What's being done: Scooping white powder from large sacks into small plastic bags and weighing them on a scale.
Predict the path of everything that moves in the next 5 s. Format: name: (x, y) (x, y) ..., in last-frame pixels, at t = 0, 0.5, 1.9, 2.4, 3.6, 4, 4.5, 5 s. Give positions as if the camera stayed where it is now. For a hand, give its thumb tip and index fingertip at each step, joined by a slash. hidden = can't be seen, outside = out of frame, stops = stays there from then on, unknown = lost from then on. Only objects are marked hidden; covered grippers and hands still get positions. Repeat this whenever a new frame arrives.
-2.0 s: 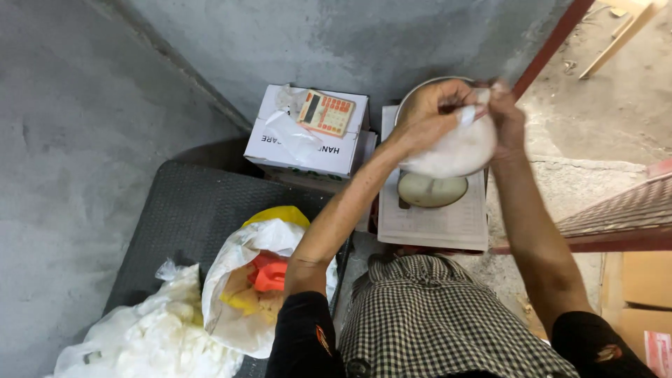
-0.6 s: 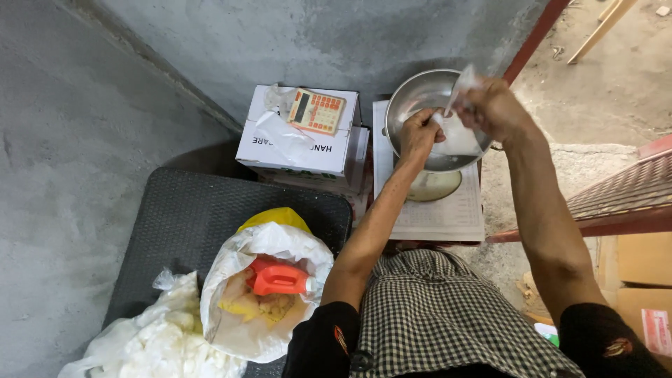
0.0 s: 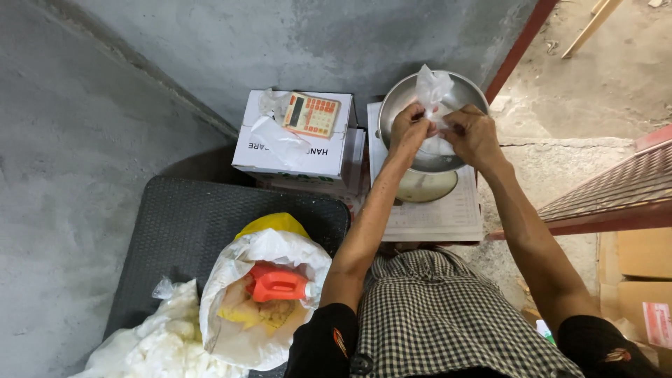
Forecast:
small plastic bag of white powder: (436, 131) (437, 129) (461, 134) (455, 133) (453, 131) (462, 97) (465, 138) (450, 134)
left hand: (429, 120)/(433, 110) (444, 112)/(438, 110) (463, 124)/(444, 87) (457, 112)/(456, 96) (452, 122)/(449, 113) (458, 96)/(457, 92) (465, 115)/(460, 112) (434, 110)/(439, 110)
right hand: (442, 134)/(445, 121) (447, 131)/(444, 116) (441, 101)/(445, 98) (528, 21)/(537, 3) (492, 115)/(494, 121) (465, 175)/(466, 190) (496, 93)/(490, 102) (489, 82)/(485, 91)

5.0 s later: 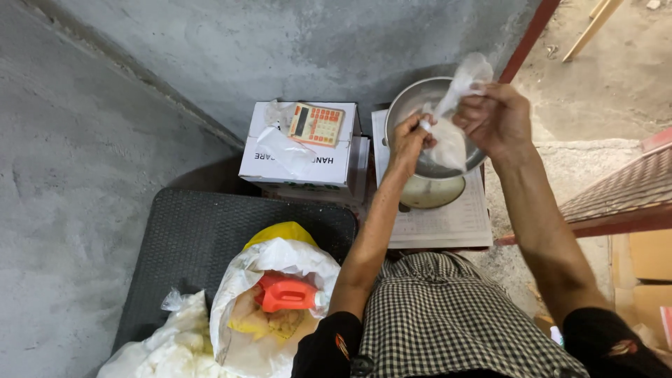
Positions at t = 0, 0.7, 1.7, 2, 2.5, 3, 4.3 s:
small plastic bag of white powder: (447, 142) (447, 139) (450, 144) (441, 126) (436, 127) (442, 140) (447, 145)
left hand: (431, 120)/(436, 119) (432, 127)/(437, 128) (431, 133)/(438, 130) (433, 134)/(439, 131) (439, 136)/(439, 130) (441, 140)/(447, 136) (446, 155)/(444, 145)
right hand: (482, 90)/(479, 99) (458, 117)/(471, 105) (501, 94)/(508, 94) (442, 146)/(440, 133) (447, 135)/(452, 133) (451, 135)/(453, 130) (462, 154)/(459, 152)

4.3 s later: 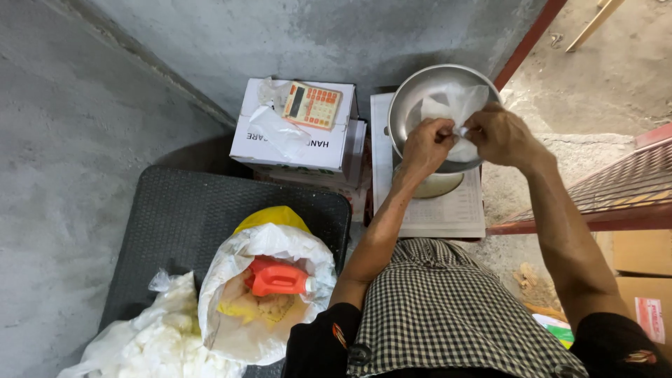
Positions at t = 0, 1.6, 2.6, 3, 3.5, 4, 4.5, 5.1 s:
small plastic bag of white powder: (454, 124) (396, 192) (155, 355) (161, 351) (155, 355) stops
red plastic scoop: (278, 277) (278, 277) (278, 277) (278, 277) (278, 277) (258, 300) (255, 317) (224, 371)
white and yellow sack: (265, 286) (265, 286) (265, 286) (265, 286) (265, 286) (255, 293) (259, 310) (250, 313)
left hand: (454, 137)/(452, 126) (347, 225)/(359, 197) outside outside outside (202, 365)/outside outside outside

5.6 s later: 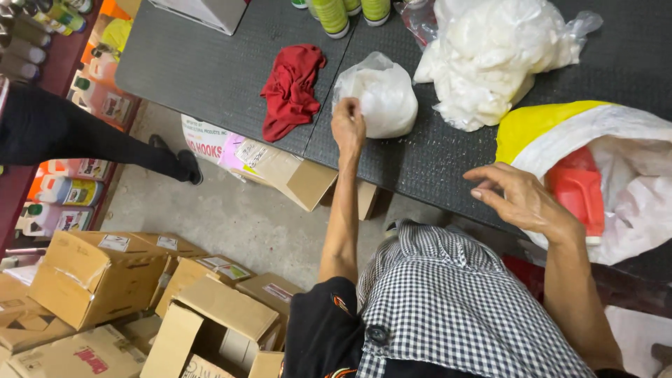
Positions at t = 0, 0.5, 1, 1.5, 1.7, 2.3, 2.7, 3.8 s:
empty clear plastic bag: (376, 100) (417, 117) (495, 138) (483, 161) (479, 149) (410, 152) stops
crumpled bunch of clear plastic bags: hidden hidden hidden hidden hidden hidden (390, 91) (404, 105)
left hand: (357, 109)/(356, 106) (407, 116)/(404, 118) (440, 120)/(434, 106) (473, 165)/(474, 157) (430, 154)/(428, 148) (386, 114)/(387, 103) (363, 89)/(363, 88) (415, 139)/(409, 131)
right hand: (477, 194)/(471, 176) (423, 145)/(446, 104) (532, 156)/(528, 154) (491, 161)/(515, 143) (530, 138)/(535, 136) (462, 145)/(481, 115) (421, 124)/(419, 106) (419, 113)/(419, 110)

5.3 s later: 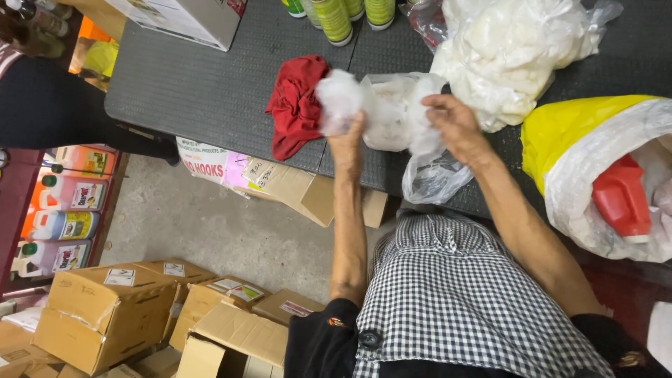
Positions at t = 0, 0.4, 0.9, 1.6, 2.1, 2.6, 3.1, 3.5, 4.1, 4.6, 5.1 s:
crumpled bunch of clear plastic bags: (352, 103) (366, 107) (358, 112) (301, 134) (330, 127) (340, 117) (389, 119) hidden hidden hidden hidden
empty clear plastic bag: hidden hidden hidden hidden hidden (412, 90) (440, 98) (441, 108) (494, 137) (653, 187) outside
left hand: (358, 114)/(349, 101) (294, 125)/(301, 108) (323, 125)/(312, 104) (295, 141)/(283, 133) (325, 134)/(317, 126) (336, 131)/(325, 122) (399, 147)/(398, 140) (427, 110)/(425, 93) (441, 113)/(459, 107) (582, 176)/(589, 162) outside
right hand: (428, 114)/(428, 103) (448, 105)/(450, 98) (424, 105)/(426, 96) (411, 119)/(409, 104) (389, 126)/(381, 117) (419, 91)/(413, 82) (451, 84)/(457, 80) (459, 102)/(468, 94) (542, 148)/(544, 125) outside outside

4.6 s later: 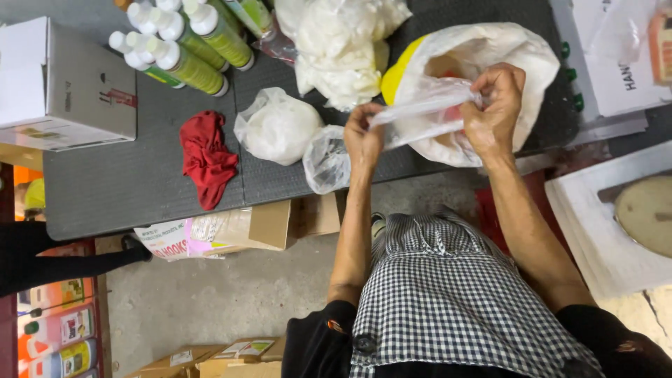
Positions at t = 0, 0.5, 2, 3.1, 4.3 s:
red plastic scoop: (452, 105) (452, 105) (430, 111) (454, 111) (459, 147)
white and yellow sack: (472, 92) (472, 92) (451, 103) (459, 125) (474, 140)
empty clear plastic bag: (422, 111) (513, 120) (372, 104) (377, 98) (402, 98)
left hand: (388, 125)/(386, 113) (494, 162)/(494, 154) (381, 121)/(371, 105) (380, 112)/(377, 104) (405, 112)/(406, 112)
right hand: (468, 100)/(474, 89) (529, 126)/(556, 93) (453, 112)/(441, 110) (463, 129)/(465, 116) (463, 147)/(462, 127)

